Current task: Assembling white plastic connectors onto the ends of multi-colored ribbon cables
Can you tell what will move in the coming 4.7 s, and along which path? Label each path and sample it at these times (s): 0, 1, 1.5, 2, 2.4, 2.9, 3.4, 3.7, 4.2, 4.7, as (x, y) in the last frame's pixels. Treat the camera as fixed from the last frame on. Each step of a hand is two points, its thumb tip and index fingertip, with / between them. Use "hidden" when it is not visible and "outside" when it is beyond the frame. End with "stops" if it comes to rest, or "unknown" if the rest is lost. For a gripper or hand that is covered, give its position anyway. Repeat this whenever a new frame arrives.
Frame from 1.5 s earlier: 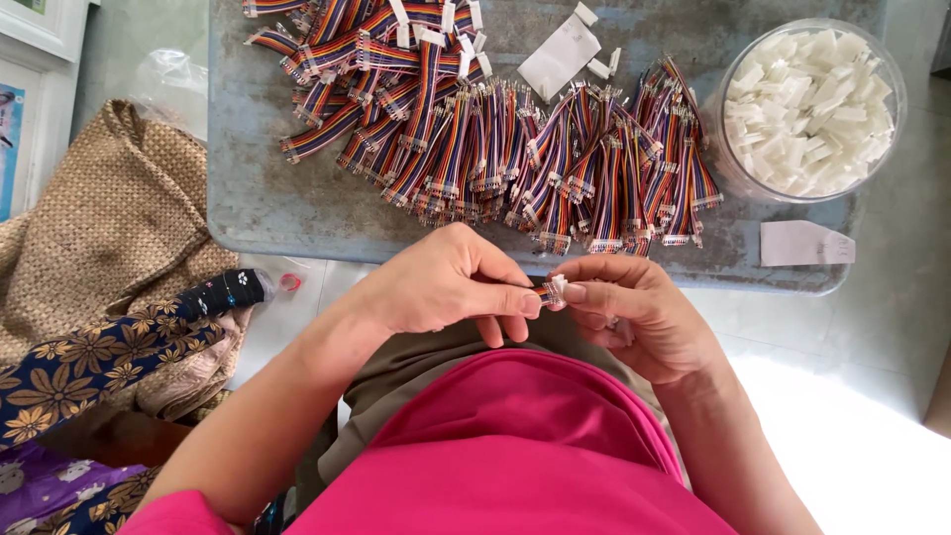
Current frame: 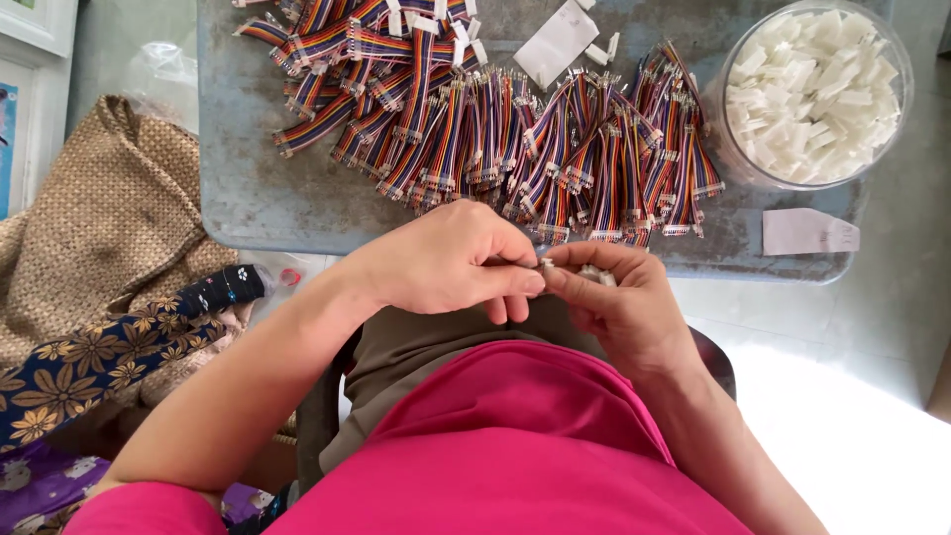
pile of ribbon cables with white connectors: (371, 59) (371, 59) (371, 59) (371, 59) (371, 59) (371, 59) outside outside outside outside
multi-colored ribbon cable: (535, 267) (526, 264) (527, 260) (521, 242) (443, 148) hidden hidden hidden hidden hidden
white plastic connector: (547, 265) (539, 264) (542, 259) (541, 238) (467, 137) hidden hidden hidden hidden hidden
left hand: (534, 284)/(543, 303) (525, 277)/(532, 296) (529, 268)/(522, 276) (525, 254)/(521, 249) (438, 164)/(459, 157) (407, 157)/(369, 162) (383, 75)/outside (371, 49)/outside (404, 70)/(398, 11) (397, 94)/(397, 21)
right hand: (546, 279)/(548, 263) (535, 275)/(541, 264) (537, 267)/(546, 253) (536, 249)/(541, 241) (545, 235)/(543, 222) (631, 194)/(603, 201) (607, 207)/(580, 213) (475, 162)/(456, 146) (401, 123)/(399, 121) (424, 139)/(409, 148)

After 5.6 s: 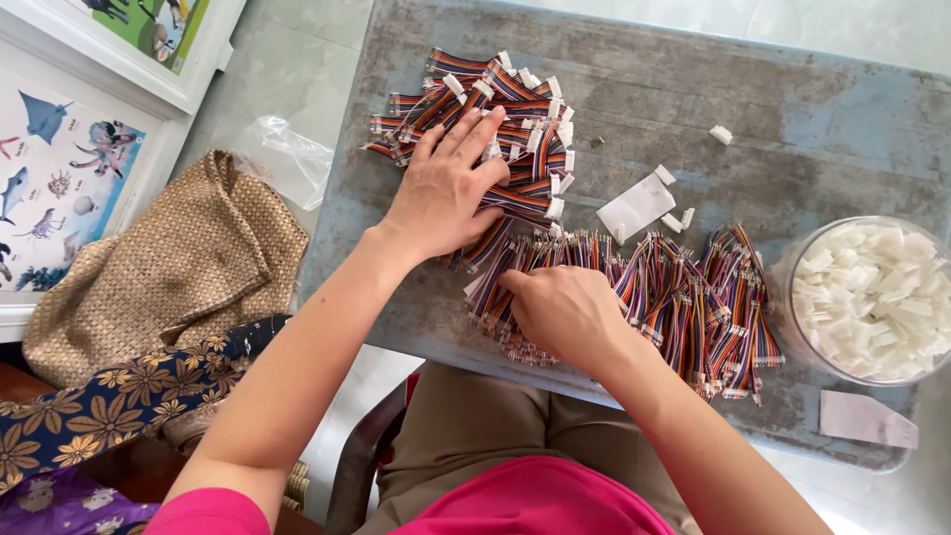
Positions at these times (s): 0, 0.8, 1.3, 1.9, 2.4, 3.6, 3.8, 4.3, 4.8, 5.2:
pile of ribbon cables with white connectors: (483, 141) (487, 142) (481, 146) (478, 141) (478, 172) stops
bundle of bare-ended ribbon cables: (627, 305) (632, 307) (631, 306) (634, 309) (626, 326) (707, 355) (732, 363) (722, 380) (704, 336) (704, 336)
white paper slip: hidden hidden hidden hidden hidden hidden hidden hidden (924, 480) (611, 416)
multi-colored ribbon cable: hidden hidden hidden hidden hidden hidden (734, 309) (798, 322) (865, 336) (865, 336)
left hand: (494, 212)/(502, 183) (515, 186)/(509, 175) (474, 248)/(476, 236) (459, 227)/(456, 221) (533, 272)/(494, 266) (709, 350)/(634, 267) (780, 372)/(686, 290) (883, 339)/(751, 339) (775, 346)/(776, 323) (542, 341)/(543, 344)
right hand: (521, 286)/(510, 289) (523, 293)/(506, 286) (528, 291)/(511, 287) (550, 264)/(535, 247) (538, 226)/(533, 202) (805, 395)/(805, 372) (802, 399)/(811, 364) (790, 390)/(783, 362) (813, 404)/(804, 379) (911, 383)/(894, 415)

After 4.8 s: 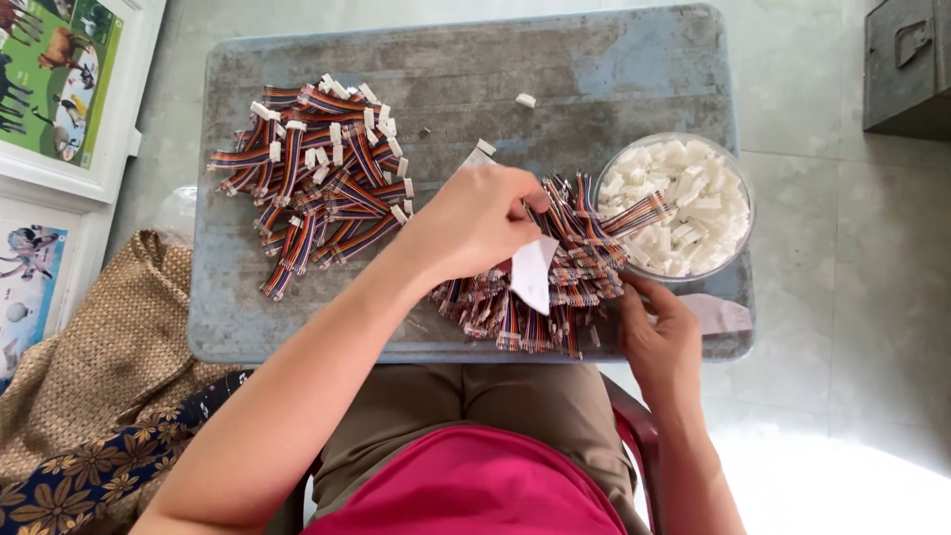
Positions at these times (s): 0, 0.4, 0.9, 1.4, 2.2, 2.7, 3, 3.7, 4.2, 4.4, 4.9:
white paper slip: (532, 273) (371, 313) (260, 337) stops
multi-colored ribbon cable: hidden hidden (583, 179) (430, 251) (417, 288) (397, 334) (399, 391) (396, 399) (379, 336) (394, 344) (393, 353)
handful of white plastic connectors: hidden hidden hidden hidden hidden hidden hidden hidden (472, 353) (476, 363) (469, 381)
left hand: (529, 234)/(538, 218) (375, 290)/(380, 293) (410, 269)/(409, 261) (448, 290)/(467, 266) (429, 330)/(445, 322) (376, 304)/(411, 294) (414, 351)/(438, 346) (431, 359)/(439, 365) (387, 332)/(404, 324) (394, 353)/(413, 343) (395, 364)/(410, 362)
right hand: (630, 288)/(624, 271) (647, 237)/(651, 268) (607, 181)/(614, 191) (495, 280)/(486, 288) (438, 347)/(436, 371) (419, 377)/(410, 387) (444, 327)/(436, 318) (397, 329)/(401, 334) (452, 324)/(435, 298) (447, 319)/(435, 308) (426, 349)/(421, 323)

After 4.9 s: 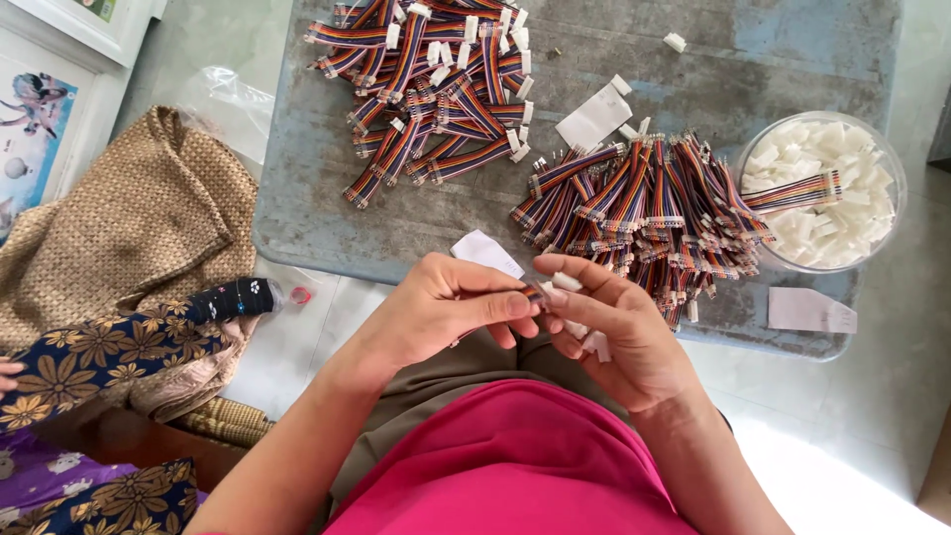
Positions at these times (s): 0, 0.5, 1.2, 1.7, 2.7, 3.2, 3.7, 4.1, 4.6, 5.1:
multi-colored ribbon cable: (528, 294) (533, 309) (535, 321) (543, 311) (545, 321) (544, 316) (542, 320) (534, 315) (515, 316) (527, 288)
handful of white plastic connectors: (590, 339) (600, 350) (597, 359) hidden hidden hidden (604, 317) (592, 326) (588, 308) (584, 295)
white plastic connector: (566, 281) (550, 305) (543, 303) (554, 300) (566, 316) (562, 313) (558, 320) (545, 317) (547, 303) (545, 286)
left hand: (532, 306)/(544, 307) (533, 322)/(547, 321) (538, 333)/(540, 345) (551, 328)/(555, 331) (545, 328)/(544, 339) (538, 324)/(549, 329) (534, 329)/(547, 334) (528, 319)/(538, 329) (527, 314)/(538, 342) (511, 282)/(503, 308)
right hand: (551, 297)/(537, 268) (558, 314)/(551, 294) (561, 320)/(544, 301) (564, 319)/(550, 300) (573, 326)/(565, 300) (572, 324)/(569, 302) (563, 329)/(562, 307) (544, 328)/(548, 310) (548, 308)/(549, 294) (542, 289)/(544, 278)

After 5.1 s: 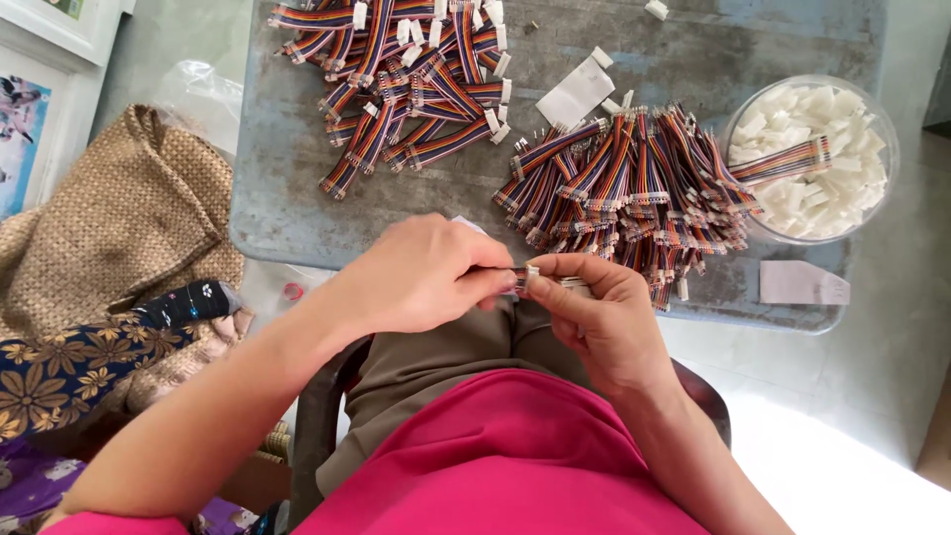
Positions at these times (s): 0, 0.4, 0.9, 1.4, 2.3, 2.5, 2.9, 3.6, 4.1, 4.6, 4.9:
multi-colored ribbon cable: (513, 278) (512, 254) (526, 226) (514, 221) (401, 183) stops
multi-colored ribbon cable: hidden hidden hidden hidden (565, 145) (544, 145) (506, 174) (564, 155) (558, 188) (555, 295) (527, 279)
handful of white plastic connectors: (572, 282) (578, 268) (587, 247) (572, 248) hidden hidden hidden hidden hidden hidden hidden
white plastic connector: (532, 275) (534, 253) (546, 231) (528, 228) hidden hidden hidden hidden (454, 185) stops
left hand: (496, 272)/(489, 299) (511, 260)/(498, 282) (523, 236)/(511, 233) (508, 231)/(510, 220) (533, 177)/(523, 168) (517, 158)/(509, 171) (486, 176)/(478, 193) (589, 199)/(596, 209) (585, 221)/(597, 213) (604, 281)/(613, 284) (589, 243)/(589, 256)
right hand: (529, 279)/(531, 267) (533, 262)/(536, 250) (553, 242)/(551, 225) (536, 240)/(534, 227) (531, 331)/(537, 338) (522, 319)/(522, 324) (515, 317)/(516, 320) (581, 223)/(561, 224) (565, 248)/(558, 274) (585, 227)/(575, 229) (605, 212)/(588, 216)

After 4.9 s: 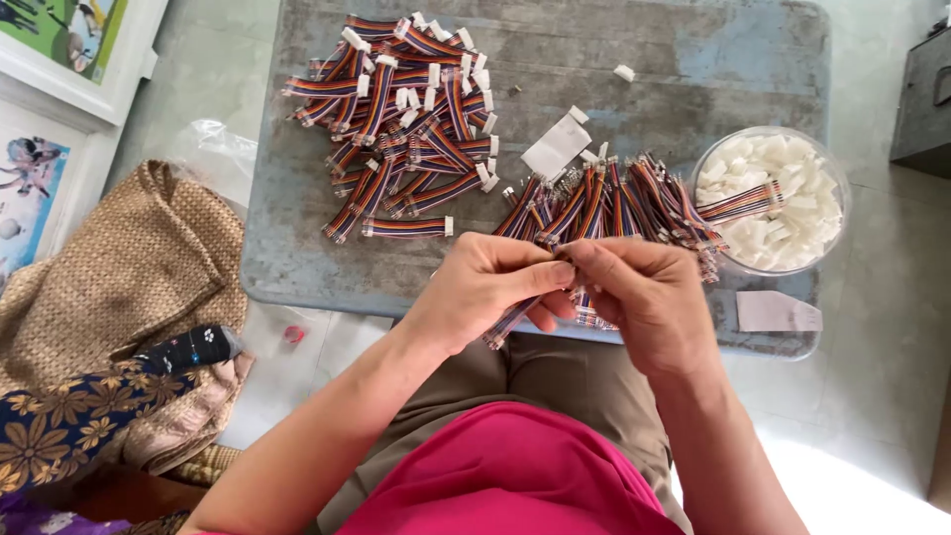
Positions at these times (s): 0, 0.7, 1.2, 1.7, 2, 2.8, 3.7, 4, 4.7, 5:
multi-colored ribbon cable: (520, 308) (536, 294) (493, 319) (510, 313) (511, 312) (530, 305) (527, 297) (521, 290) (388, 206) (388, 206)
multi-colored ribbon cable: hidden hidden hidden hidden hidden hidden hidden hidden (591, 222) (568, 248)
handful of white plastic connectors: hidden (603, 329) (606, 325) (608, 329) (608, 330) (599, 303) (589, 302) (578, 303) (612, 325) (590, 317)
white plastic connector: hidden (552, 281) (559, 296) (556, 299) (552, 302) (549, 301) (544, 298) (536, 294) (427, 192) (427, 192)
left hand: (573, 273)/(574, 285) (549, 307)/(553, 323) (535, 318)/(536, 331) (534, 317)/(533, 331) (531, 322)/(530, 332) (529, 314)/(539, 323) (522, 297)/(512, 323) (519, 289)/(523, 309) (540, 230)/(545, 217) (543, 254)/(541, 250)
right hand: (587, 245)/(573, 249) (564, 282)/(552, 263) (571, 308)/(561, 285) (567, 309)/(558, 285) (564, 307)/(553, 286) (554, 309)/(551, 289) (543, 303)/(547, 288) (535, 297)/(539, 286) (603, 254)/(573, 263) (567, 273)/(549, 277)

